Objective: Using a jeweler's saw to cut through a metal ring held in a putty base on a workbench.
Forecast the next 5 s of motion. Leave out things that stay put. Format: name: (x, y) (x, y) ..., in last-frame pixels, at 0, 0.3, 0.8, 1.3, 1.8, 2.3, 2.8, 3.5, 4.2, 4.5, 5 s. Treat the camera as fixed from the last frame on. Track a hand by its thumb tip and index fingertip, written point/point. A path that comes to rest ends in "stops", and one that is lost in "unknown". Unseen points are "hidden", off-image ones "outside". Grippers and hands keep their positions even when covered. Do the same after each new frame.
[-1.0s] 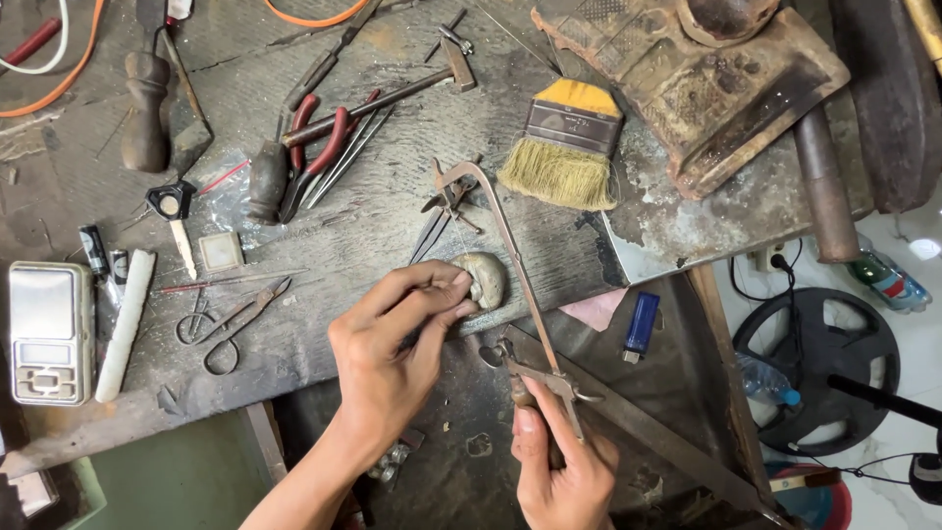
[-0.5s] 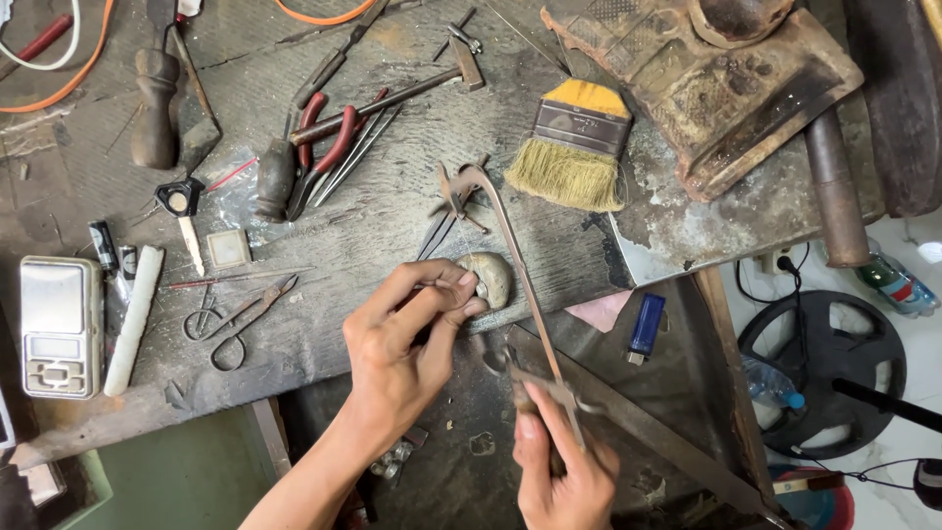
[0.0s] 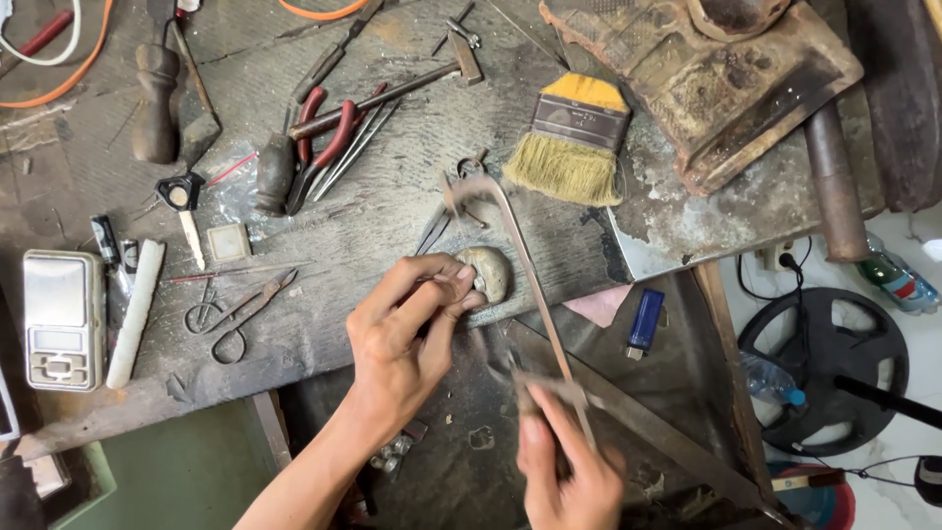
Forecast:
jeweler's saw with metal frame: (540, 303) (539, 302) (549, 334) (533, 290) (551, 328) (541, 312) (551, 339) (551, 335) (548, 335) (548, 338) (528, 296)
right hand: (534, 432)/(534, 402) (536, 430)/(531, 400) (544, 441)/(536, 410) (531, 424)/(526, 385) (547, 448)/(541, 415) (539, 437)/(535, 400) (539, 448)/(532, 412) (545, 455)/(540, 421) (541, 449)/(536, 412) (542, 449)/(537, 411) (530, 429)/(527, 384)

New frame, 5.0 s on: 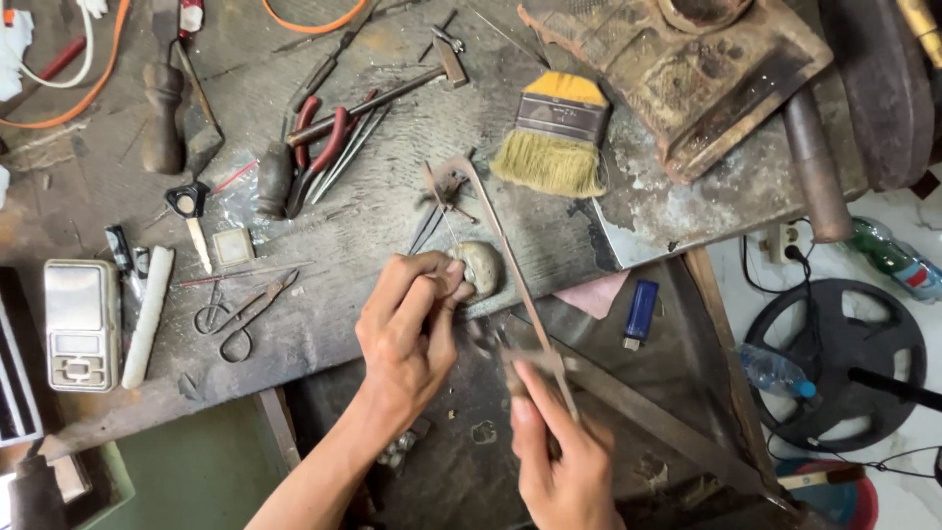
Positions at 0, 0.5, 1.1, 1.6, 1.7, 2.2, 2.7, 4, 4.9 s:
jeweler's saw with metal frame: (520, 283) (522, 272) (522, 270) (539, 311) (524, 274) (534, 298) (517, 275) (529, 302) (518, 276)
right hand: (525, 410)/(522, 368) (529, 416)/(523, 373) (522, 407)/(518, 366) (537, 424)/(533, 387) (524, 403)/(520, 364) (531, 422)/(527, 381) (522, 405)/(520, 366) (530, 419)/(527, 383) (519, 407)/(518, 370)

